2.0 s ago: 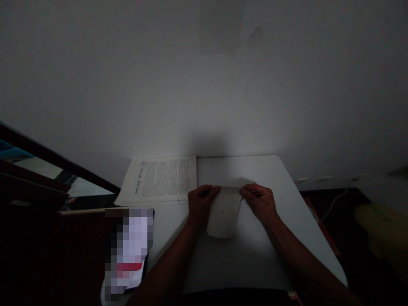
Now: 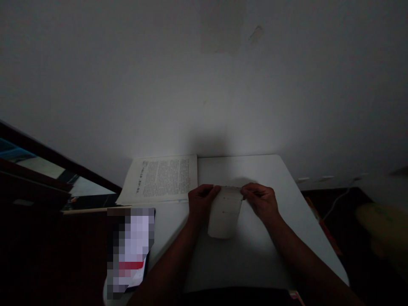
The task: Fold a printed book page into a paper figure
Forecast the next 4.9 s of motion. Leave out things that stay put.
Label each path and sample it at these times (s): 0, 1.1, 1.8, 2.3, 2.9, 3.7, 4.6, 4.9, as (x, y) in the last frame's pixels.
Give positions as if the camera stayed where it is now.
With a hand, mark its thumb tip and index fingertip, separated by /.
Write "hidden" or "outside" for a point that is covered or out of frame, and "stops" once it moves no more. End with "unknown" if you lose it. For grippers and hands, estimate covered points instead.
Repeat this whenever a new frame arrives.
folded book page: (225, 212) (227, 214) (234, 214) (235, 214) (243, 223) (223, 193) (245, 205) (243, 196)
left hand: (219, 188)/(218, 190) (220, 187)/(218, 191) (223, 194)/(221, 189) (236, 190)/(237, 191) (241, 190)/(240, 195) (210, 168)/(211, 174) (240, 192)/(238, 195) (236, 191)/(235, 192)
right hand: (242, 192)/(242, 192) (243, 189)/(242, 192) (243, 194)/(244, 195) (243, 191)/(243, 192) (240, 195)/(244, 200) (254, 192)/(256, 198) (241, 194)/(249, 201) (252, 186)/(253, 192)

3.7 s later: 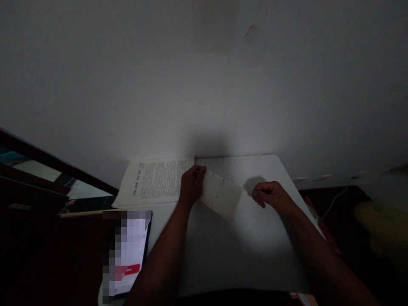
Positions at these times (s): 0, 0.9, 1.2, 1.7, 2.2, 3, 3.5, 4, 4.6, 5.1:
folded book page: (221, 195) (242, 206) (241, 197) (235, 193) (238, 201) (241, 201) (235, 200) stops
left hand: (207, 169)/(208, 175) (237, 193)/(236, 196) (233, 192)/(232, 193) (223, 185)/(223, 184) (234, 191)/(233, 194) (226, 182)/(225, 184) (224, 188)/(220, 188) stops
right hand: (252, 192)/(254, 198) (238, 195)/(247, 202) (249, 186)/(251, 193) (250, 184)/(247, 179) (241, 193)/(237, 190) (245, 186)/(247, 189) (236, 194)/(233, 186) (230, 197)/(227, 189) (242, 193)/(243, 188) (239, 195)/(235, 186)

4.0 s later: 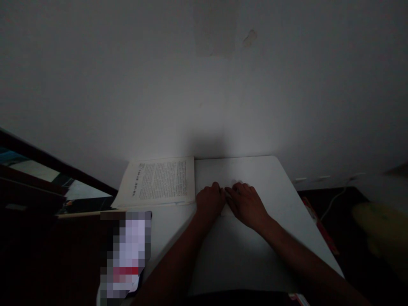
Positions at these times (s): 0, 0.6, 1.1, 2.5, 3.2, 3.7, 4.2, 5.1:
folded book page: (233, 202) (235, 202) (234, 202) (242, 193) (239, 183) (234, 179) (232, 183) (235, 186)
left hand: (222, 189)/(217, 190) (222, 189)/(216, 190) (223, 187)/(216, 190) (220, 184)/(223, 182) (219, 180)/(219, 183) (219, 181)/(220, 184) (222, 184)/(219, 189) (221, 194)/(222, 192)
right hand: (229, 198)/(226, 190) (241, 194)/(241, 189) (238, 196)/(234, 187) (257, 181)/(259, 179) (266, 177)/(260, 176) (237, 206)/(231, 199) (238, 208)/(234, 206) (236, 213)/(230, 199)

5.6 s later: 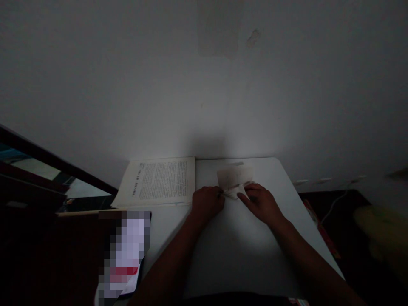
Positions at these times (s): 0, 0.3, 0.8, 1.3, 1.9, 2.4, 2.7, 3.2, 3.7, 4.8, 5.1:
left hand: (221, 196)/(222, 192) (223, 193)/(221, 192) (231, 201)/(233, 198) (234, 212)/(236, 195) (236, 212)/(236, 195) (235, 212)/(235, 194) (236, 211)/(235, 195) (235, 211)/(235, 194) (235, 210)/(229, 191) stops

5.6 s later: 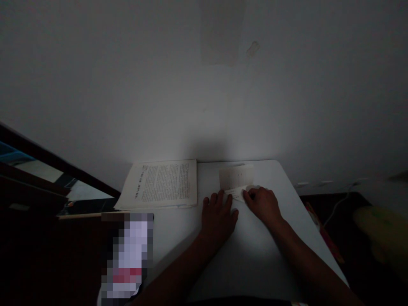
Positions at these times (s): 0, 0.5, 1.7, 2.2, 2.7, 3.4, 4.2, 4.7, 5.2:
folded book page: (237, 184) (237, 184) (237, 184) (239, 188) (240, 189) (245, 207) (242, 200) (244, 195) (241, 189)
left hand: (236, 211)/(232, 196) (236, 211)/(229, 194) (235, 211)/(229, 195) (235, 211)/(228, 195) (230, 206)/(228, 197) (218, 199)/(222, 196) (214, 199)/(224, 195) (219, 206)/(230, 199) (221, 199)/(223, 199)
right hand: (245, 191)/(248, 200) (241, 191)/(248, 195) (242, 200)/(253, 197) (256, 209)/(263, 204) (245, 183)/(247, 180) (255, 206)/(255, 199) (252, 204)/(249, 198) (254, 201)/(252, 197) (247, 198)/(249, 192)

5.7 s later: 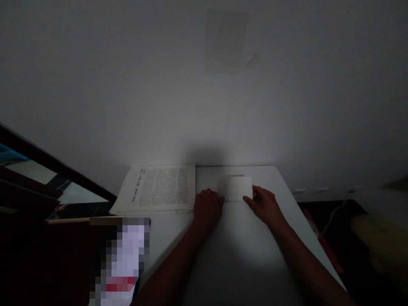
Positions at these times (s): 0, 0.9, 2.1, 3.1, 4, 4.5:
right hand: (245, 197)/(248, 191) (246, 196)/(250, 187) (237, 199)/(245, 194) (233, 199)/(246, 190) (239, 194)/(246, 191) (231, 200)/(246, 189)

